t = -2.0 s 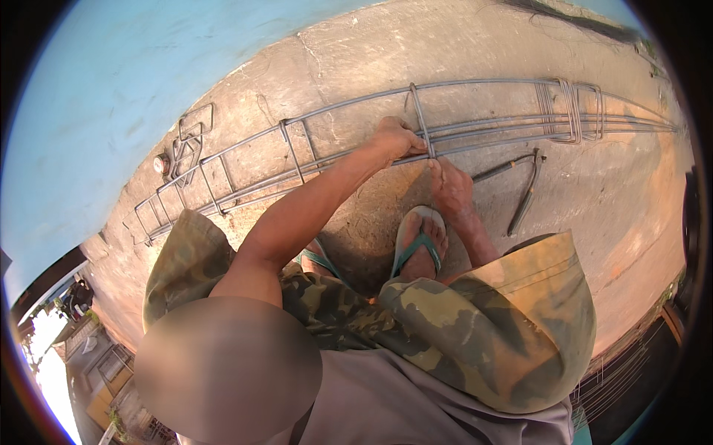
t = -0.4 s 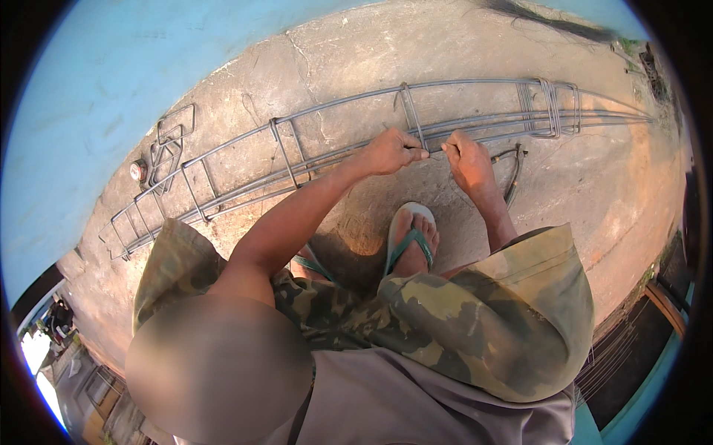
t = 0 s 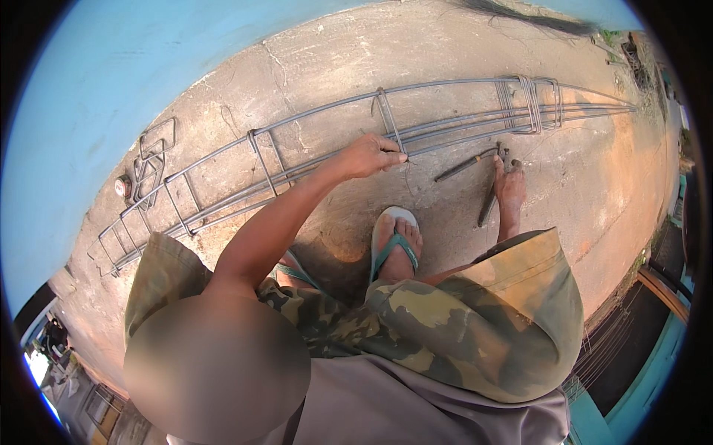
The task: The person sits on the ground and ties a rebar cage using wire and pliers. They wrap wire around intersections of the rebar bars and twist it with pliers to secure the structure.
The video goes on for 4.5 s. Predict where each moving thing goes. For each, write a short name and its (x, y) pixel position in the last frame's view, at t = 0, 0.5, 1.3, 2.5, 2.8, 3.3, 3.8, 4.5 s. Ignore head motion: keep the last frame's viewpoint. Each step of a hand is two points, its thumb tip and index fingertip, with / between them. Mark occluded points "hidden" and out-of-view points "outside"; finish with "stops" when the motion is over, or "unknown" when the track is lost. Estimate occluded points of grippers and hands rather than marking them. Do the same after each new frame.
long-handled metal pliers: (483, 172) (467, 171) (423, 173) (427, 170) (430, 186) (443, 210) (445, 199) (447, 201)
left hand: (403, 157)/(395, 165) (407, 150)/(396, 164) (418, 143)/(410, 159) (418, 188)/(417, 190) (405, 185)/(406, 178) (454, 203)/(458, 194) (455, 200)/(453, 197) (443, 211)/(448, 203)
right hand: (490, 156)/(507, 161) (491, 150)/(485, 149) (484, 195)/(465, 173) (479, 197)/(463, 181) (463, 218)/(464, 210) (452, 228)/(455, 223) (465, 222)/(471, 208) (457, 236)/(470, 215)

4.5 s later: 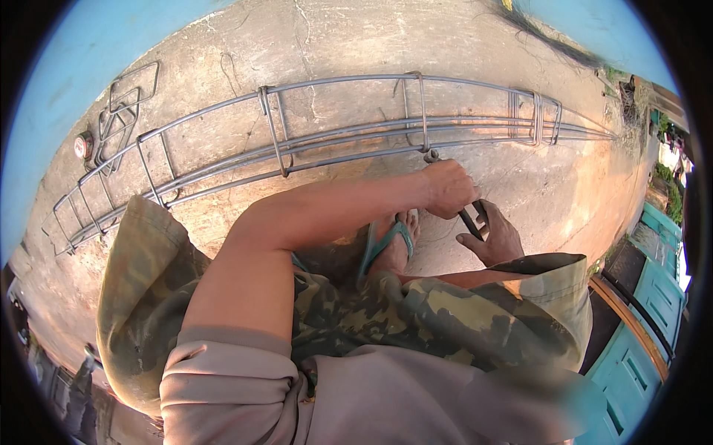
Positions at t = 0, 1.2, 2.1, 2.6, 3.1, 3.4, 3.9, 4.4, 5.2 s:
long-handled metal pliers: (462, 200) (435, 204) (481, 163) (482, 179) (482, 193) stops
short piece of tie wire: hidden hidden hidden hidden hidden hidden outside (417, 5) (437, 16)
left hand: (449, 207)/(454, 199) (427, 219)/(433, 209) (493, 131)/(488, 128) (565, 139)/(566, 123) unknown
right hand: (462, 233)/(474, 214) (447, 231)/(446, 227) (476, 192)/(465, 185) (530, 161)/(518, 149) unknown

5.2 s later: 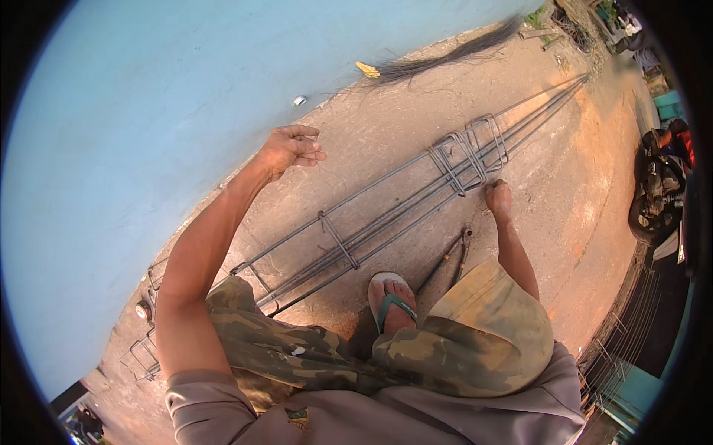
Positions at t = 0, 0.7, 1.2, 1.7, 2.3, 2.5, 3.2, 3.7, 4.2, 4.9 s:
rectangular rebar stirrup: (444, 170) (444, 170) (444, 170) (446, 166) (417, 186) (420, 187) (433, 183) (433, 181) (437, 181) (426, 183)
short piece of tie wire: (314, 150) (393, 134) (369, 146) (368, 163) (391, 162) (405, 156) (421, 160) (423, 158) (424, 157) (417, 161)
left hand: (318, 142)/(317, 134) (390, 112)/(380, 105) (376, 143)/(367, 136) (372, 161)/(365, 154) (395, 161)/(391, 164) (409, 149)/(406, 155) (426, 154)/(417, 159) (424, 150)/(417, 160) (424, 149)/(416, 163) (417, 155)/(412, 161)
right hand: (487, 186)/(492, 187) (399, 151)/(395, 142) (456, 182)/(457, 181) (462, 171)/(462, 168) (425, 185)/(427, 187) (435, 180)/(435, 180) (431, 168)/(430, 171) (426, 162)/(427, 169) (431, 160)/(433, 166) (426, 165)/(425, 173)

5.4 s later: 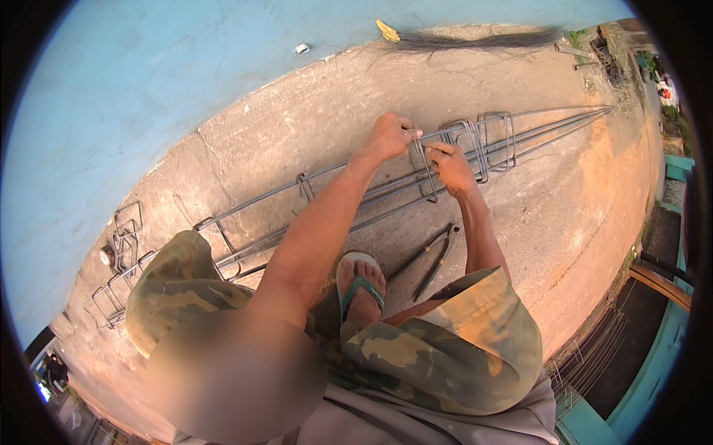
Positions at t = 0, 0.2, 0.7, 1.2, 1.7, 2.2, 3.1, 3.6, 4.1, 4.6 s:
rectangular rebar stirrup: (426, 170) (423, 169) (416, 158) (414, 158) (418, 174) stops
left hand: (420, 134)/(412, 138) (418, 133)/(411, 137) (418, 126)/(411, 137) (413, 124)/(410, 136) (410, 147)/(407, 142) (405, 149)/(402, 142) (410, 137)/(400, 114) (412, 140)/(398, 108) (418, 141)/(405, 125) (411, 149)/(405, 123)
right hand: (428, 148)/(424, 152) (426, 146)/(423, 151) (415, 145)/(421, 148) (414, 148)/(414, 150) (415, 148)/(418, 151) (417, 148)/(420, 154) (419, 148)/(417, 153) (420, 149)/(416, 154) (428, 119)/(427, 121) (431, 158)/(435, 157)

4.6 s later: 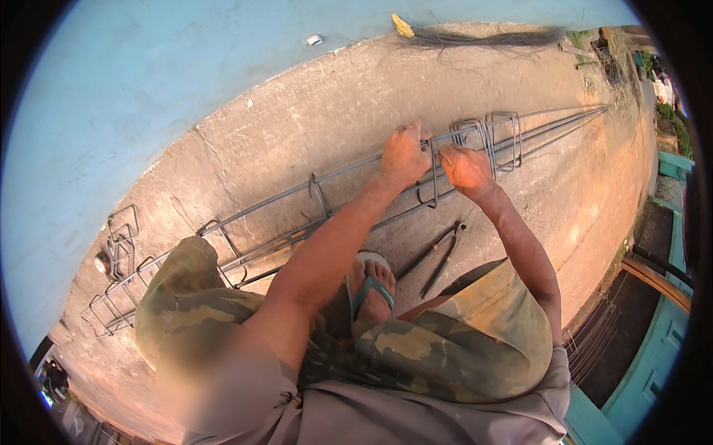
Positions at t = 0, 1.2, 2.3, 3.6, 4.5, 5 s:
long-handled metal pliers: (439, 251) (439, 251) (436, 256) (514, 79) (503, 93) (477, 109)
short piece of tie wire: (436, 150) (436, 136) (433, 141) (417, 140) (423, 135) (434, 137)
left hand: (423, 149)/(417, 122) (428, 142)/(418, 127) (437, 150)/(432, 140) (422, 150)/(416, 141) (426, 146)/(419, 136) (433, 150)/(428, 138)
right hand: (443, 159)/(447, 157) (450, 130)/(450, 125) (453, 244)/(474, 243) (505, 57)/(499, 71) (500, 105)/(501, 97) (493, 122)/(470, 108)

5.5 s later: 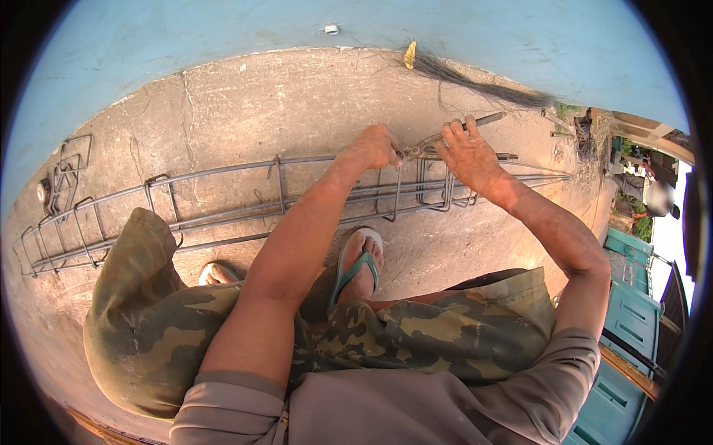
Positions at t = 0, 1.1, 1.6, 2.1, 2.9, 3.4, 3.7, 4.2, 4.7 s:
long-handled metal pliers: (450, 145) (439, 144) (456, 145) (465, 138) (457, 131) (449, 126) (452, 130) (451, 128) (464, 128)
left hand: (396, 165)/(395, 153) (429, 160)/(424, 140) (450, 159)/(442, 143) (472, 149)/(458, 136) (465, 150)/(451, 140) (467, 153)/(453, 141) (461, 156)/(450, 145) (460, 151)/(444, 141) (455, 153)/(442, 126)
right hand: (454, 156)/(444, 142) (452, 157)/(447, 146) (475, 154)/(471, 141) (484, 139)/(486, 135) (475, 140)/(481, 137) (463, 133)/(461, 125) (468, 131)/(465, 127) (475, 136)/(473, 130) (486, 140)/(491, 142)

